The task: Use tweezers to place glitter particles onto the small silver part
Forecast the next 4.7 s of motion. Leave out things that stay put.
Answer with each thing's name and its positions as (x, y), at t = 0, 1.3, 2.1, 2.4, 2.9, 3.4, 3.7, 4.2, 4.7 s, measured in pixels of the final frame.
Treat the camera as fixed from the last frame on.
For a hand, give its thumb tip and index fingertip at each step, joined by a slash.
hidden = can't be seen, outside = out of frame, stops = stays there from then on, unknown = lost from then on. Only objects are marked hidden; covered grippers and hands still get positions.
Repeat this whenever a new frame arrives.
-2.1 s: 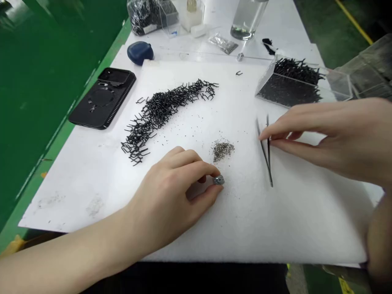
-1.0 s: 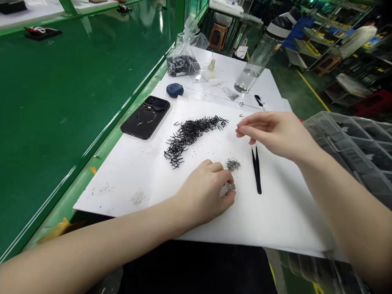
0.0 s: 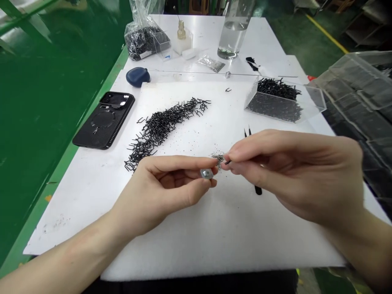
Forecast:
small silver metal block: (206, 173) (207, 163) (213, 169) (213, 170) (214, 172) (213, 174) (213, 177) stops
small black U-shaped plastic piece: (228, 162) (232, 163) (228, 168) (227, 170) (225, 173) (226, 175) (227, 180) stops
left hand: (213, 182)/(217, 163) (216, 172)/(212, 159) (214, 179)/(218, 164) (215, 179)/(215, 162) (215, 181)/(214, 164) (216, 184)/(209, 171) (217, 188)/(209, 173) (214, 191)/(209, 177) (217, 191)/(211, 175)
right hand: (234, 165)/(233, 162) (230, 174)/(255, 161) (227, 173)/(255, 173) (226, 175)/(254, 174) (229, 177)/(248, 177) (228, 180)/(245, 182) (228, 182)/(244, 191) (229, 183)/(243, 196) (231, 180)/(245, 194)

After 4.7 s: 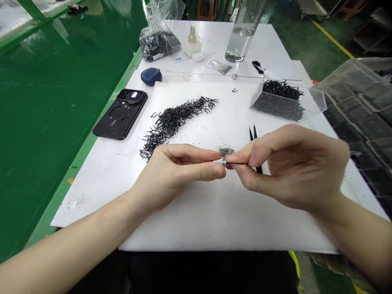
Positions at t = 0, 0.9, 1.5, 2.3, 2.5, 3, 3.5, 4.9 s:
black tweezers: (257, 150) (257, 150) (257, 150) (257, 150) (257, 150) (257, 150) (291, 147) (266, 119)
small silver metal block: (220, 163) (221, 175) (222, 182) stops
small black U-shaped plastic piece: (235, 163) (250, 141) (245, 143) (256, 134) (304, 81) (342, 64) hidden hidden
left hand: (225, 171)/(220, 157) (230, 192)/(234, 196) (225, 193)/(250, 150) (207, 165)/(235, 143) unknown
right hand: (237, 165)/(250, 170) (248, 145)/(273, 136) (244, 152)/(271, 144) (255, 146)/(274, 142) (307, 91)/(327, 73) (340, 70)/(330, 74) (257, 133)/(251, 127) (245, 142)/(242, 141)

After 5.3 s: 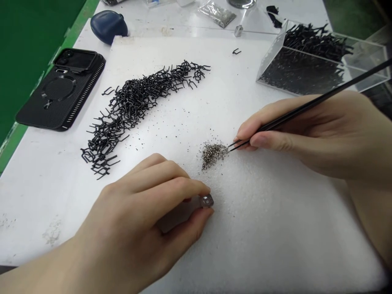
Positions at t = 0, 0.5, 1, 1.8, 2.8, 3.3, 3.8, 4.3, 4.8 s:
black tweezers: (312, 105) (314, 106) (302, 123) (279, 153) (279, 146) (280, 145) (301, 126) (322, 105) (323, 101)
right hand: (243, 144)/(242, 139) (246, 145)/(243, 142) (242, 152)/(242, 151) (238, 189)/(228, 190) (232, 184)/(223, 185) (235, 182)/(225, 185) unknown

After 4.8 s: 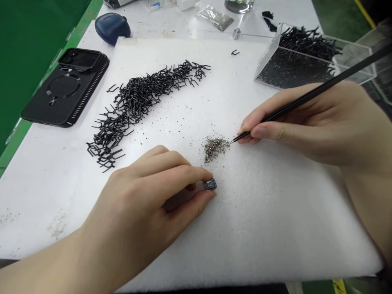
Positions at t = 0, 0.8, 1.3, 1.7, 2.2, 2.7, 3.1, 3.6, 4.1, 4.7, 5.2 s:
black tweezers: (315, 92) (277, 142) (273, 140) (272, 141) (274, 140) (288, 126) (286, 131) (275, 138) (274, 138) (317, 138) (288, 182)
left hand: (205, 186)/(213, 183) (207, 192)/(211, 184) (205, 191)/(213, 181) (206, 190)/(212, 182) (206, 189)/(213, 181) (204, 187)/(214, 184) (205, 189)/(213, 184) (206, 190)/(212, 182) (206, 191)/(212, 185) (202, 189)/(211, 186) (203, 194)/(212, 188)
right hand: (245, 134)/(245, 131) (238, 181)/(229, 176) (238, 177)/(230, 173) (239, 178)/(230, 174) (239, 177)/(232, 172) (243, 168)/(239, 164) (242, 170)/(240, 166) (233, 176)/(229, 173) (233, 176)/(231, 174) (278, 126)/(272, 120) (249, 116)/(234, 115)

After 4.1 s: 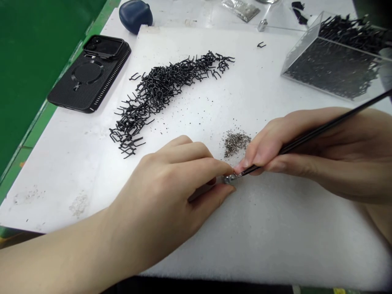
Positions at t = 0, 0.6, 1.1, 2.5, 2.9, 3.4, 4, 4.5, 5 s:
black tweezers: (318, 131) (365, 135) (324, 180) stops
small silver metal block: (229, 178) (229, 179) (227, 183) (223, 154) (220, 147) hidden (229, 143) (230, 141) hidden
left hand: (227, 184)/(233, 178) (223, 182)/(231, 180) (223, 186)/(232, 182) (230, 169)/(241, 144) (229, 167)/(250, 133) (232, 161)/(228, 132) (229, 166)/(234, 130) (224, 163)/(238, 128) unknown
right hand: (259, 171)/(260, 168) (311, 122)/(306, 115) (285, 107)/(266, 106) unknown

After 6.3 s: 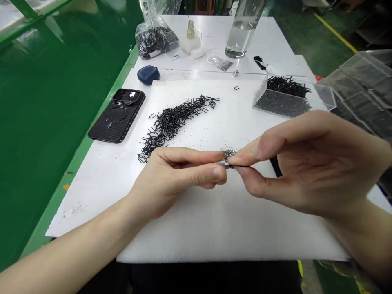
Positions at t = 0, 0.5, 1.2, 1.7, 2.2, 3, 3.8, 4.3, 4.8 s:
black tweezers: (276, 167) (276, 167) (276, 167) (276, 167) (276, 167) (276, 167) (276, 167) (322, 176) hidden
small silver metal block: (223, 164) (213, 155) hidden hidden (227, 188) stops
small black U-shaped plastic piece: (239, 166) (255, 140) (252, 142) (250, 144) (252, 147) (263, 141) (321, 68) hidden hidden
left hand: (228, 173)/(225, 158) (225, 161)/(227, 139) (229, 197)/(244, 149) (225, 194)/(250, 150) (209, 178)/(254, 157) (210, 171)/(240, 146) (224, 193)/(242, 180) (224, 193)/(239, 185) (225, 188)/(226, 186)
right hand: (239, 169)/(256, 160) (250, 143)/(286, 124) (246, 150)/(279, 125) (246, 151)/(283, 137) (249, 154)/(285, 148) (262, 148)/(280, 145) (327, 66)/(324, 69) (271, 154)/(276, 149) (294, 108)/(271, 112)

